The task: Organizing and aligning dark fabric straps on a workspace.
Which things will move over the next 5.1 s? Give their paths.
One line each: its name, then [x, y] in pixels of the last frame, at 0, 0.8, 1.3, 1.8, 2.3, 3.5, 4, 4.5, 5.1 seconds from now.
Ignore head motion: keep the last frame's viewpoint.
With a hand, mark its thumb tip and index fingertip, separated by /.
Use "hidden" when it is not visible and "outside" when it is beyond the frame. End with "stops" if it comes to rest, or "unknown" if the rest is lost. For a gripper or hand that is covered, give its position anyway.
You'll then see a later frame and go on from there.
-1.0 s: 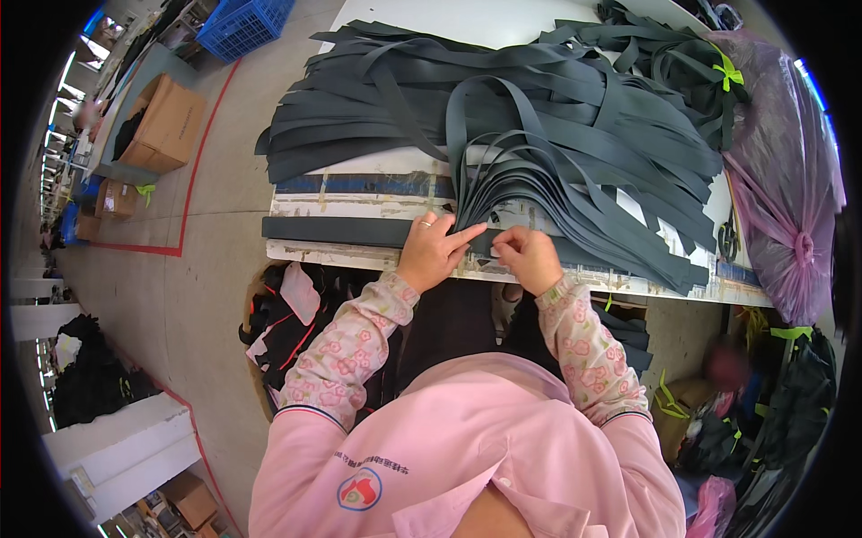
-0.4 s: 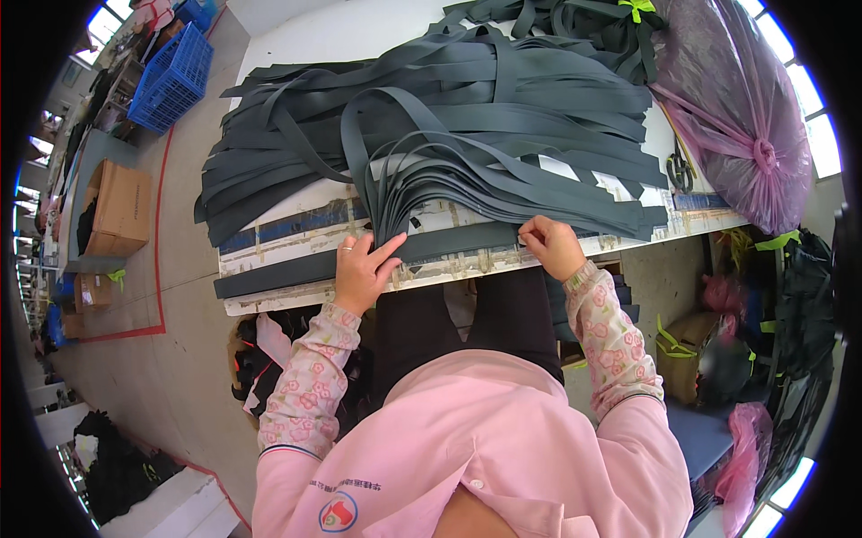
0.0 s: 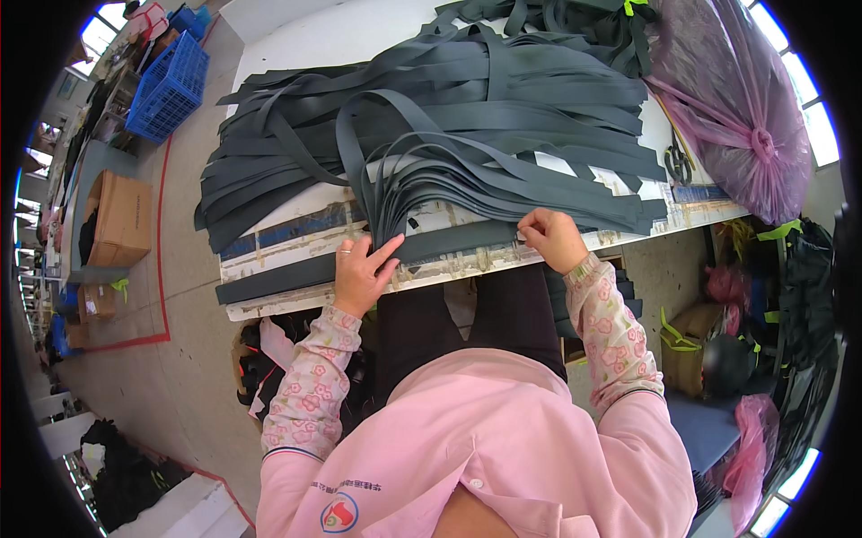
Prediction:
small white marking chalk: [520, 235] hidden hidden [411, 261] [507, 236] hidden hidden hidden [412, 262]
right hand: [522, 233]/[522, 232] [490, 275]/[470, 249] [420, 256]/[420, 242] [411, 257]/[413, 255] [508, 232]/[507, 233] [464, 274]/[453, 261] [474, 286]/[452, 256] [424, 248]/[423, 206] [413, 261]/[414, 258]

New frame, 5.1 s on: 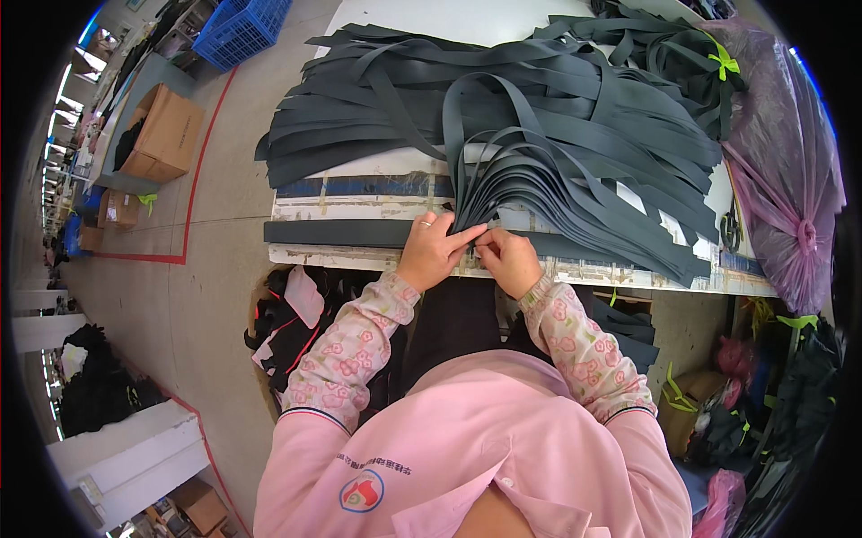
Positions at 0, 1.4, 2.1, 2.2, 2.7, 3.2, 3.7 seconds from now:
small white marking chalk: [478, 252] [585, 257] [476, 250] [474, 250] [578, 253] [582, 257] [559, 269]
right hand: [480, 251]/[481, 248] [586, 257]/[584, 256] [479, 246]/[480, 245] [477, 246]/[479, 244] [578, 251]/[577, 251] [587, 255]/[587, 254] [567, 270]/[562, 267]

